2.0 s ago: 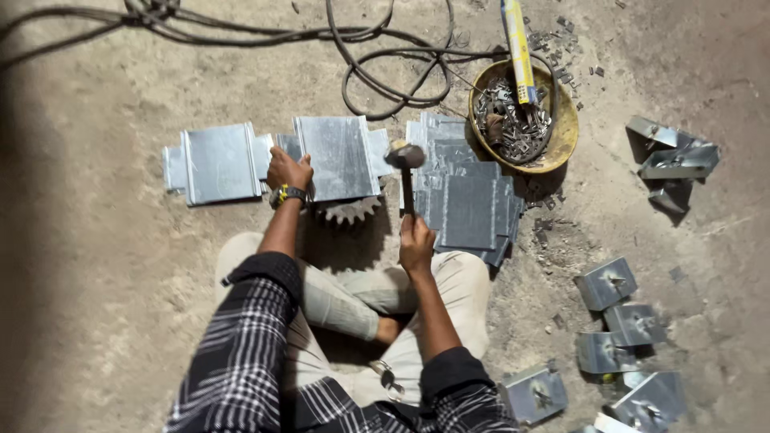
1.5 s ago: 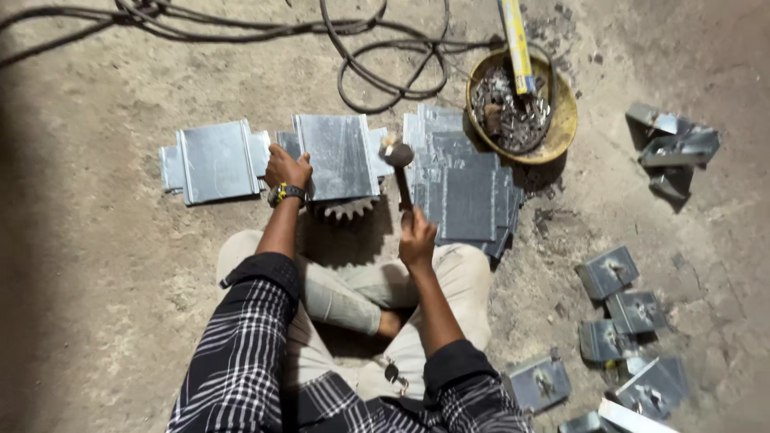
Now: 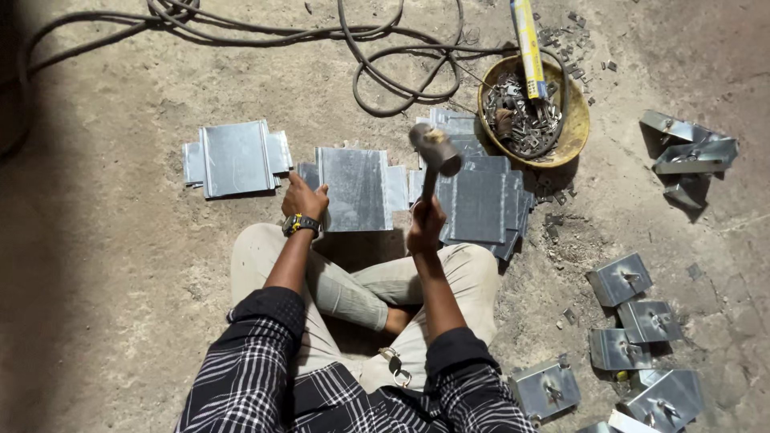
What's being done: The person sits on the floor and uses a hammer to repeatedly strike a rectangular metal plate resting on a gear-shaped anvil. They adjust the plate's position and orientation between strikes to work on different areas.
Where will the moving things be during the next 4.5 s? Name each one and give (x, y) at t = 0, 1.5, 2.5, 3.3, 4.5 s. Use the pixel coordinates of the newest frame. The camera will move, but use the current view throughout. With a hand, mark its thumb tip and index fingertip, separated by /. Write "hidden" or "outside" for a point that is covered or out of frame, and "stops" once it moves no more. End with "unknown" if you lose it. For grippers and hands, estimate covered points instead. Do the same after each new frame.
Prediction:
wooden-handled hammer: (431, 176) (412, 175) (409, 178) (407, 190) (454, 192)
rectangular metal plate with side tabs: (355, 189) (337, 174) (334, 167) (334, 164) (344, 196)
left hand: (325, 187)/(298, 183) (308, 169)/(282, 163) (305, 156)/(279, 153) (305, 155)/(278, 150) (327, 179)/(289, 150)
right hand: (418, 203)/(414, 210) (414, 198)/(415, 201) (412, 202)/(411, 213) (414, 210)/(412, 218) (456, 212)/(447, 224)

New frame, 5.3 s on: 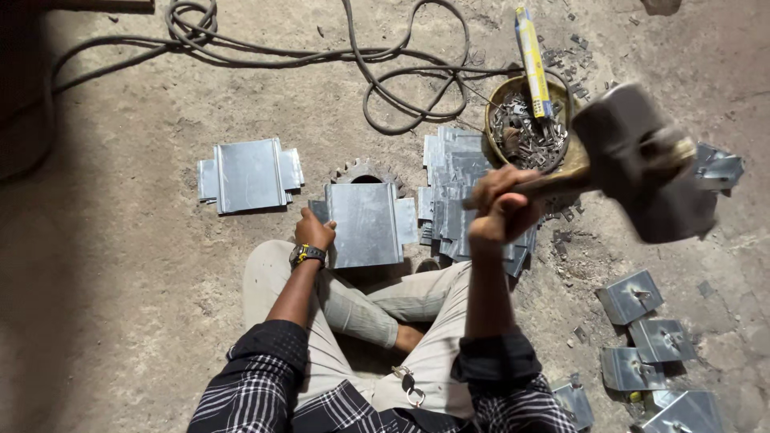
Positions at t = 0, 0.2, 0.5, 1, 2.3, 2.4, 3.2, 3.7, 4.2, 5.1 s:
wooden-handled hammer: (590, 178) (419, 191) (465, 167) (408, 209) (414, 198) (414, 200) (423, 175) (414, 204) (628, 193) (427, 205)
rectangular metal plate with side tabs: (362, 225) (364, 225) (364, 224) (364, 221) (364, 206) (362, 207) (359, 193) (360, 191) (361, 187) (359, 176)
left hand: (332, 222)/(307, 215) (331, 222)/(307, 216) (333, 221)/(310, 215) (334, 220)/(311, 214) (331, 204)/(311, 201) (331, 203)/(310, 199) (328, 189)/(307, 185) (328, 187)/(308, 181) (330, 182)/(310, 177) (328, 175)/(309, 172)
right hand: (506, 206)/(492, 199) (423, 208)/(422, 214) (450, 205)/(445, 216) (412, 224)/(415, 231) (420, 218)/(420, 222) (419, 215)/(417, 224) (425, 209)/(423, 216) (419, 226)/(418, 223) (505, 214)/(494, 204) (427, 232)/(428, 227)

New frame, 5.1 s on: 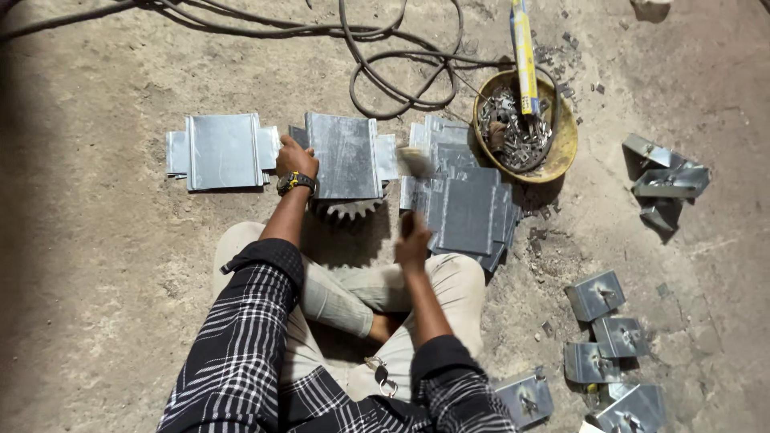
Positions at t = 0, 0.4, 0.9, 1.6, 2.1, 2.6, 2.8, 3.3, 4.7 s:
wooden-handled hammer: (414, 190) (597, 185) (432, 176) (433, 167) (396, 193) (398, 194) (397, 188) (403, 189) (428, 165)
rectangular metal plate with side tabs: (343, 156) (341, 156) (340, 153) (340, 148) (329, 138) (335, 149) (334, 149) (337, 154) (339, 166)
left hand: (310, 153)/(290, 148) (310, 155)/(289, 148) (309, 149)/(288, 143) (307, 143)/(288, 138) (301, 142)/(279, 135) (301, 144)/(282, 139) (301, 145)/(282, 139) (304, 148)/(285, 142) (308, 160)/(287, 154)
right hand: (412, 218)/(413, 212) (491, 207)/(486, 210) (427, 216)/(425, 228) (433, 215)/(426, 223) (403, 222)/(400, 231) (404, 218)/(403, 227) (409, 222)/(408, 232) (410, 220)/(406, 230) (418, 200)/(409, 206)

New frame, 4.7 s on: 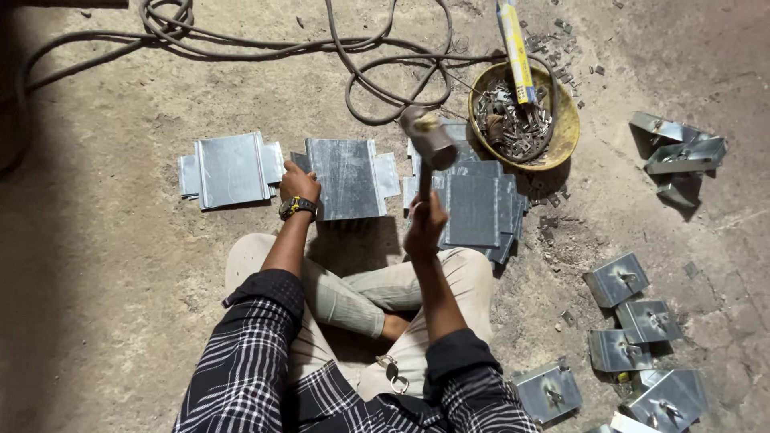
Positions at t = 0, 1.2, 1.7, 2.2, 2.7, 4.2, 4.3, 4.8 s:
wooden-handled hammer: (426, 168) (416, 163) (426, 155) (425, 149) (400, 156) (397, 184) (399, 180) (410, 180)
rectangular metal plate with side tabs: (344, 178) (351, 190) (350, 197) (350, 199) (350, 201) (348, 202) (347, 199) (348, 194)
left hand: (313, 175)/(293, 172) (317, 187)/(295, 182) (317, 190)/(296, 186) (316, 195)/(296, 191) (315, 198)/(295, 194) (314, 196)/(294, 194) (315, 195)/(295, 193) (314, 186)/(295, 183)
right hand: (419, 205)/(411, 212) (415, 202)/(411, 210) (419, 200)/(415, 206) (422, 197)/(417, 206) (411, 200)/(405, 207) (399, 206)/(403, 184) stops

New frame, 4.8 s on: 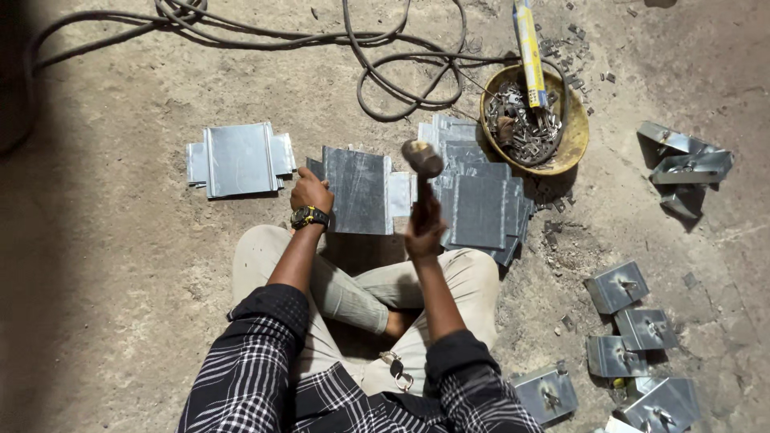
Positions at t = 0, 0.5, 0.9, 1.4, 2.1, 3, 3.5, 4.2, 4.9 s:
wooden-handled hammer: (422, 182) (410, 188) (412, 193) (397, 205) (442, 182) (411, 192) (444, 214) (442, 210) (412, 206)
rectangular metal plate with side tabs: (357, 191) (353, 180) (355, 177) (351, 177) (332, 181) (339, 174) (366, 141) (355, 183) (354, 190)
left hand: (324, 182)/(305, 178) (321, 175)/(302, 169) (322, 171)/(302, 165) (322, 171)/(302, 165) (299, 175)/(286, 164) (307, 167)/(290, 156) (328, 171)/(331, 165) (336, 188)/(292, 182) (361, 217)/(354, 161)
right hand: (412, 206)/(420, 188) (407, 211)/(410, 196) (407, 216)/(412, 197) (402, 218)/(405, 201) (437, 208)/(442, 197) (409, 215)/(411, 199) (440, 221)/(449, 210) (438, 219)/(447, 207) (411, 223)/(416, 206)

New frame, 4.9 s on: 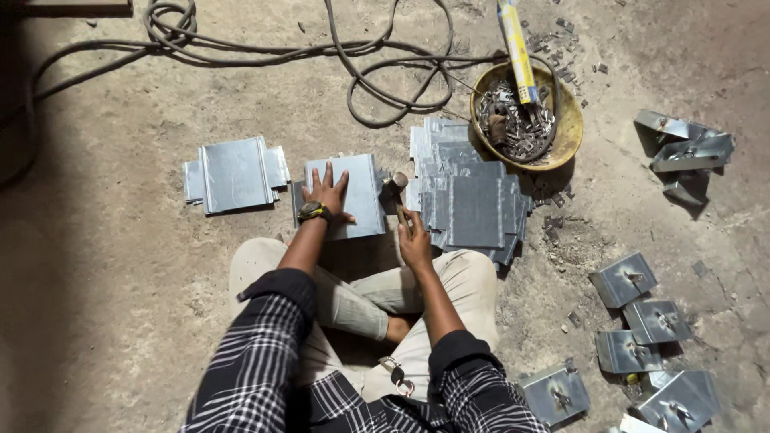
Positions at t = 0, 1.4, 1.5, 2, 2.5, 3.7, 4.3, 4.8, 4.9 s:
wooden-handled hammer: (401, 208) (400, 170) (419, 168) (418, 169) (434, 181) (389, 216) (412, 204) (391, 170) (389, 183)
rectangular metal plate with side tabs: (344, 197) (337, 189) (339, 189) (337, 187) (335, 183) (333, 176) (340, 196) (343, 214) (345, 215)
left hand: (353, 223)/(342, 170) (351, 213)/(339, 165) (351, 212)/(339, 164) (350, 208)/(336, 161) (349, 202)/(334, 156) (350, 198)/(334, 155) (350, 218)/(339, 173) (354, 239)/(346, 193) (354, 238)/(345, 192)
right hand: (401, 225)/(405, 208) (408, 205)/(411, 183) (413, 203)/(419, 188) (413, 207)/(419, 190) (424, 221)/(434, 203) (398, 237)/(400, 213) (409, 228)/(417, 208) (400, 191)/(399, 175) (396, 198)/(397, 178)

